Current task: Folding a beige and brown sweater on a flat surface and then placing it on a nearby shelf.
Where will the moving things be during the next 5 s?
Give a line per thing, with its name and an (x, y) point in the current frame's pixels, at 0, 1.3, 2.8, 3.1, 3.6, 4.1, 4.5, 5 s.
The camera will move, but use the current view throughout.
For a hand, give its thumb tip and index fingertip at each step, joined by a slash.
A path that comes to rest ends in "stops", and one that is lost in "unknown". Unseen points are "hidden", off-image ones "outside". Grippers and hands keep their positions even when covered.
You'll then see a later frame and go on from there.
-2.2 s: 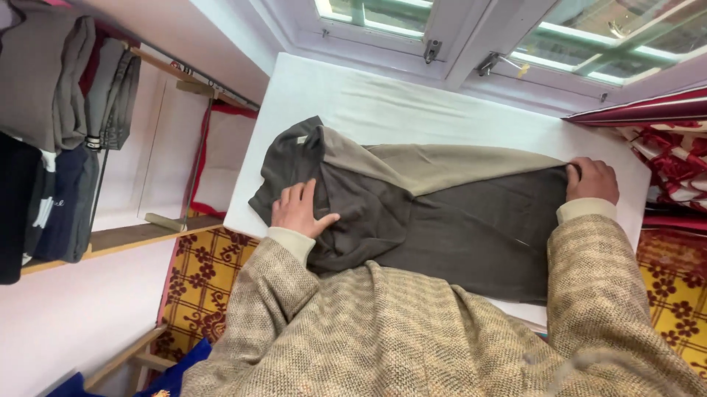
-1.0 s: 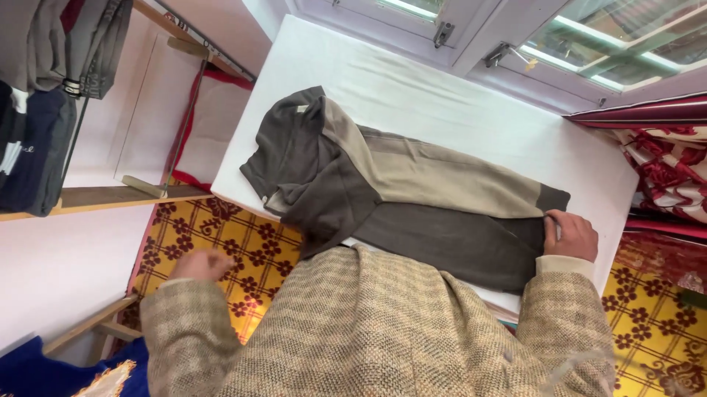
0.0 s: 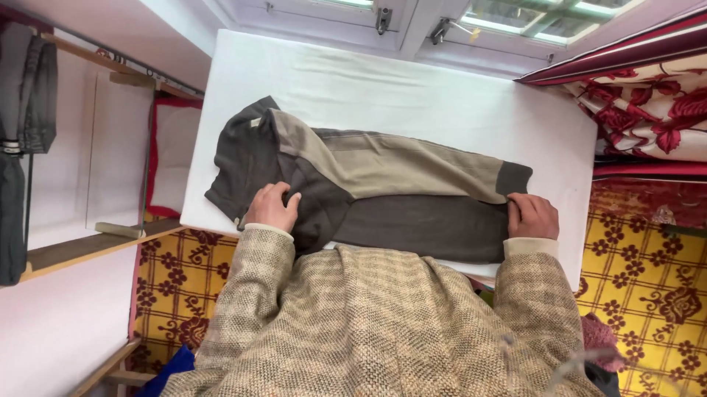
left hand: (298, 196)/(287, 190) (263, 96)/(258, 108) (363, 189)/(361, 150) (231, 171)/(204, 152) (255, 243)/(261, 248) (245, 254)/(226, 245) (294, 242)/(270, 229) (278, 292)/(270, 286)
right hand: (510, 201)/(510, 196) (525, 165)/(532, 171) (410, 204)/(423, 170) (455, 204)/(469, 176) (458, 198)/(471, 172) stops

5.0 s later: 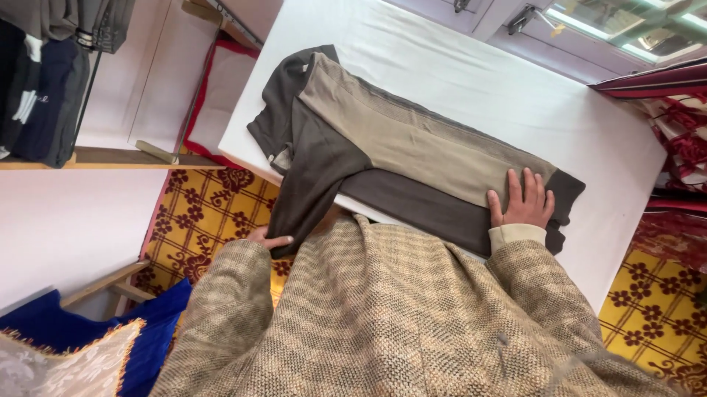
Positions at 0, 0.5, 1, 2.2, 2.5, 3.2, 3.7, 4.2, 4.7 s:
left hand: (292, 241)/(286, 235) (258, 237)/(257, 233) (410, 229)/(424, 204) (359, 139)/(354, 128) (375, 212)/(382, 196) (370, 194)/(370, 185) (360, 206)/(360, 204) (354, 125)/(353, 105) (352, 96)/(342, 96)
right hand: (489, 193)/(511, 172) (489, 194)/(511, 173) (481, 170)/(455, 168) (501, 203)/(506, 186) (516, 251)/(518, 239) (461, 180)/(458, 163) (472, 229)/(464, 215) (495, 191)/(505, 184) (538, 179)/(541, 177)

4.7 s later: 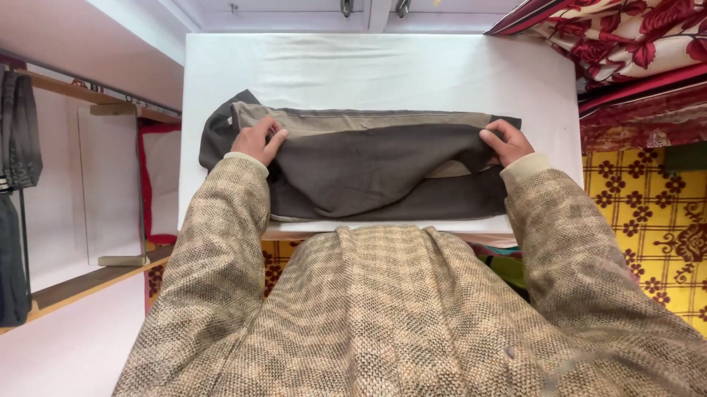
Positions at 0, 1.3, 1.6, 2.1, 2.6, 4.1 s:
left hand: (286, 131)/(278, 135) (240, 136)/(239, 137) (244, 141)/(241, 137) (213, 133)/(217, 117) (251, 151)/(254, 142) (255, 162)/(260, 158)
right hand: (482, 133)/(484, 130) (519, 128)/(521, 121) (519, 129)/(520, 122) (514, 132)/(518, 123) stops

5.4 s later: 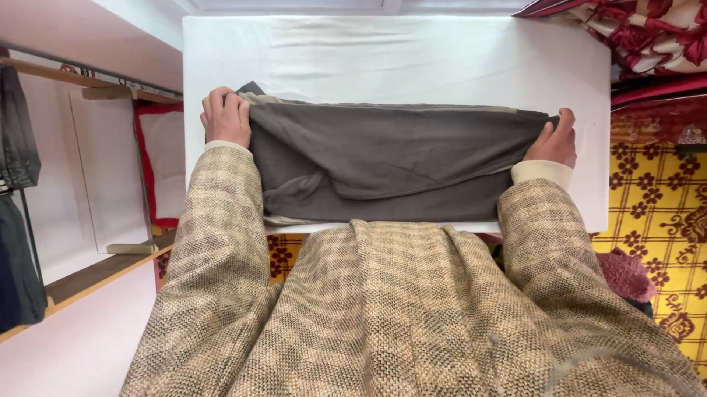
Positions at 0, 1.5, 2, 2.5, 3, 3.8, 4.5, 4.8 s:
beige and brown sweater: (387, 162) (377, 158) (380, 160) (386, 162) (397, 165) (425, 159) (475, 150) (486, 149)
left hand: (241, 103)/(244, 112) (323, 124)/(306, 93) (343, 150)/(321, 120) (240, 166)/(197, 169) (283, 144)/(259, 134) (370, 198)/(382, 187) (502, 221)/(513, 213) (511, 234)/(541, 214)
right hand: (552, 124)/(563, 114) (396, 183)/(381, 155) (503, 144)/(523, 117) (399, 182)/(397, 142) (346, 132)/(333, 115) (445, 104)/(410, 94) (541, 111)/(505, 97) (588, 120)/(551, 104)

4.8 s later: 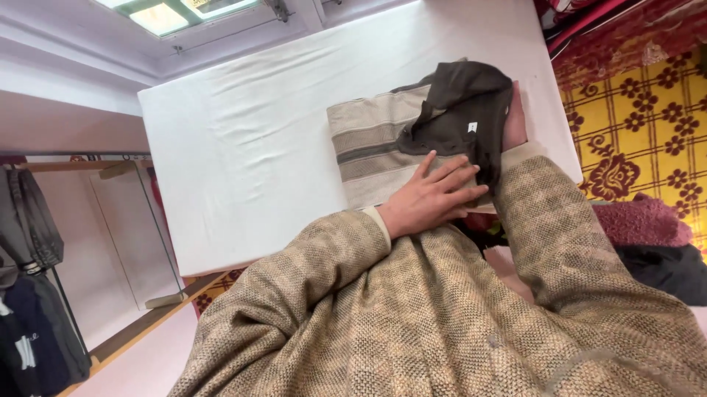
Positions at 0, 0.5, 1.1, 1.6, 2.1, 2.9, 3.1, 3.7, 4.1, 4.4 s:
beige and brown sweater: (420, 138) (422, 151) (418, 147) (381, 53) (315, 69) (335, 128) (336, 126) (331, 120) stops
left hand: (465, 215)/(483, 188) (351, 121)/(340, 106) (356, 120)/(350, 122) outside (268, 122)/(271, 118) (276, 90)/(261, 73) (271, 83)/(270, 83) (263, 74)/(259, 81) (260, 73)/(259, 76) (264, 73)/(261, 71)
right hand: (509, 84)/(476, 78) (461, 168)/(464, 150) (369, 209)/(372, 200) (463, 53)/(461, 32) (370, 114)/(379, 113) (364, 76)/(379, 57) (366, 70)/(370, 60) (354, 46)/(365, 15) (362, 42)/(372, 7) (356, 41)/(366, 4)

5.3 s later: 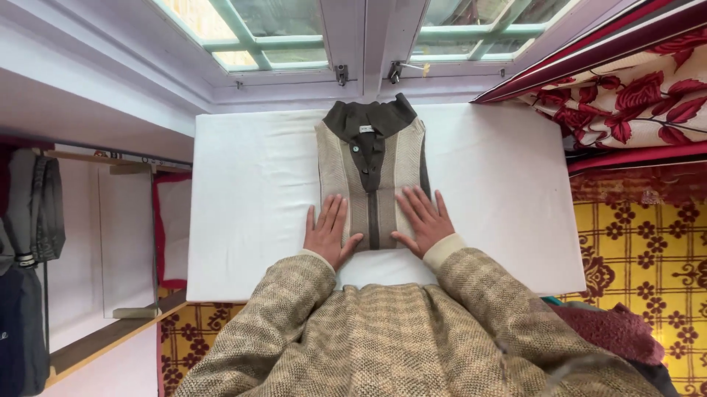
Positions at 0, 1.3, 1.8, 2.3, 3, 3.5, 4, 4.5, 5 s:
beige and brown sweater: (372, 176) (372, 189) stops
left hand: (363, 235)/(347, 201) (364, 193)/(364, 188) (369, 187)/(369, 185) (369, 187)/(370, 186) (370, 183)/(369, 181) (357, 172)/(357, 168) (361, 172)/(358, 170) (366, 164)/(367, 162) (370, 164)/(373, 165)
right hand: (390, 234)/(396, 196) (371, 180)/(387, 184) (377, 187)/(379, 181) (378, 189)/(375, 182) (374, 189)/(376, 182) (373, 161)/(385, 169) (377, 164)/(378, 160) (374, 166)/(374, 159) (369, 169)/(376, 165)

